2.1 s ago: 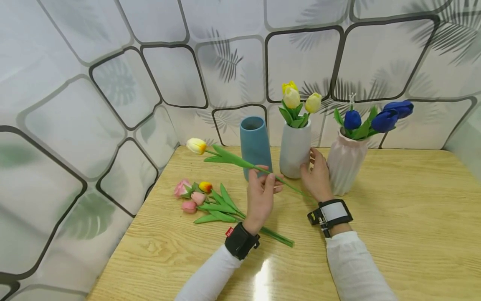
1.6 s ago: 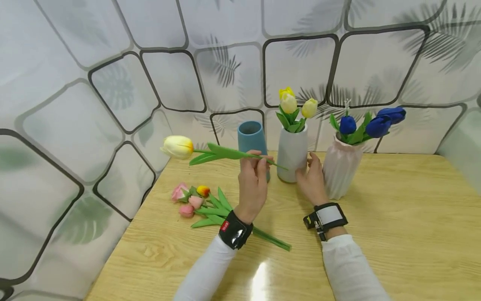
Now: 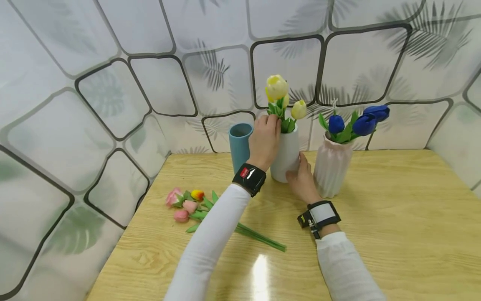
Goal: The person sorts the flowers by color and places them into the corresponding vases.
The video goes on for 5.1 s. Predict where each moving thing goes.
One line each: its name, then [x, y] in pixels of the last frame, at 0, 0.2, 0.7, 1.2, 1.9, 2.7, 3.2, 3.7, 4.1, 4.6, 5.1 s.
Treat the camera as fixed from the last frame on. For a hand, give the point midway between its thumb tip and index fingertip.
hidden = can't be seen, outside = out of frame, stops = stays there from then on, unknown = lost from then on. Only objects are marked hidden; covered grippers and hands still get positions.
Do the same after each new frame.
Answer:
cream-white tulip: [277, 94] [279, 99] [268, 113] stops
yellow-orange tulip: [200, 196] [200, 196] [200, 196] [200, 196] [200, 196] [200, 196] [200, 196] [200, 196] [184, 208] [193, 203] [196, 182]
left hand: [279, 121] [277, 123] [274, 129] [272, 148] [255, 179] [222, 178] [214, 175] [190, 169] [178, 168] [176, 168] [174, 168]
right hand: [295, 161] [295, 161] [296, 161] [296, 161] [295, 161] [292, 180] [266, 195] [245, 226] [246, 225] [245, 214] [250, 201]

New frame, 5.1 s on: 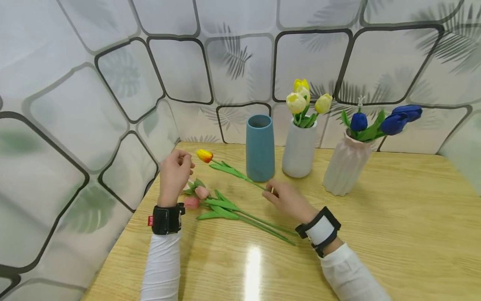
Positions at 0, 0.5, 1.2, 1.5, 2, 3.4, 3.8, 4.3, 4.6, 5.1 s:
yellow-orange tulip: [229, 170] [264, 141] [355, 130] [362, 91] [369, 65] [318, 96] stops
left hand: [190, 156] [197, 157] [272, 172] [290, 154] [294, 141] [293, 144] [293, 156] [288, 180] [275, 205] [267, 221]
right hand: [264, 194] [283, 168] [319, 133] [320, 115] [325, 99] [308, 148] [305, 163] [304, 168] stops

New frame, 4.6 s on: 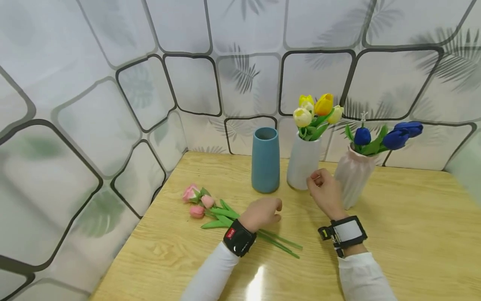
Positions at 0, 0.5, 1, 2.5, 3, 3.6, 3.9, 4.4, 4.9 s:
pale pink tulip: [225, 213] [226, 212] [231, 208] [249, 158] [251, 144] [270, 136] [271, 137] [269, 126] [266, 120]
left hand: [279, 214] [271, 231] [277, 217] [274, 193] [263, 182] [257, 170] [264, 176] [260, 169] [258, 149]
right hand: [309, 178] [310, 179] [310, 179] [299, 182] [295, 184] [282, 178] [280, 169] [275, 165] [271, 161]

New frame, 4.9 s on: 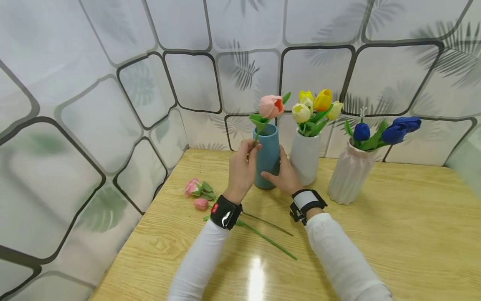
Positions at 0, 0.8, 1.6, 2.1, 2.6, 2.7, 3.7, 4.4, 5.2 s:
pale pink tulip: [265, 116] [261, 145] [271, 120] [279, 124] stops
pink rose: [207, 193] [207, 193] [207, 193] [207, 193] [207, 193] [207, 193] [207, 193] [216, 193] [224, 189]
left hand: [257, 145] [265, 132] [263, 131] [260, 132] [250, 146] [249, 150] [259, 213] [259, 221] [262, 214]
right hand: [271, 158] [270, 159] [271, 158] [270, 159] [271, 159] [271, 160] [287, 173] [287, 175] [285, 177]

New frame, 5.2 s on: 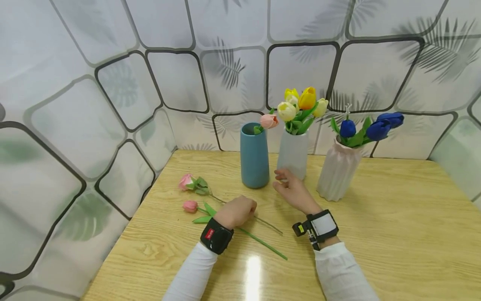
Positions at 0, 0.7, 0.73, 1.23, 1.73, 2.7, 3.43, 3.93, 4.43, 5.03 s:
pink rose: [207, 191] [235, 174] [235, 174] [236, 176] [228, 176] [212, 166] [269, 199] [304, 199] [213, 219] [198, 169]
left hand: [251, 214] [244, 205] [244, 204] [248, 206] [257, 196] [263, 191] [271, 196] [260, 181] [244, 157] [240, 132]

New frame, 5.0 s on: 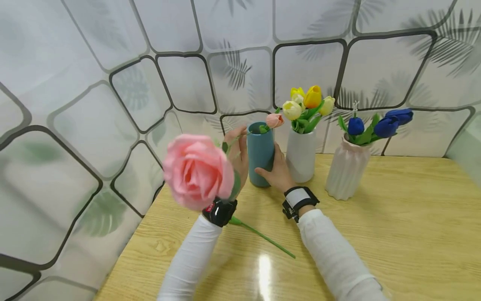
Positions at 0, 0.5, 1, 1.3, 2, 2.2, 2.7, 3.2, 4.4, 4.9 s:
pink rose: [206, 168] [216, 89] [257, 101] [259, 106] stops
deep pink tulip: [239, 222] [239, 222] [239, 222] [239, 222] [239, 222] [239, 222] [239, 222] [228, 215] [235, 202] [251, 194]
left hand: [246, 132] [250, 120] [250, 127] [248, 135] [249, 147] [249, 162] [260, 208] [266, 231] [263, 224] [258, 224]

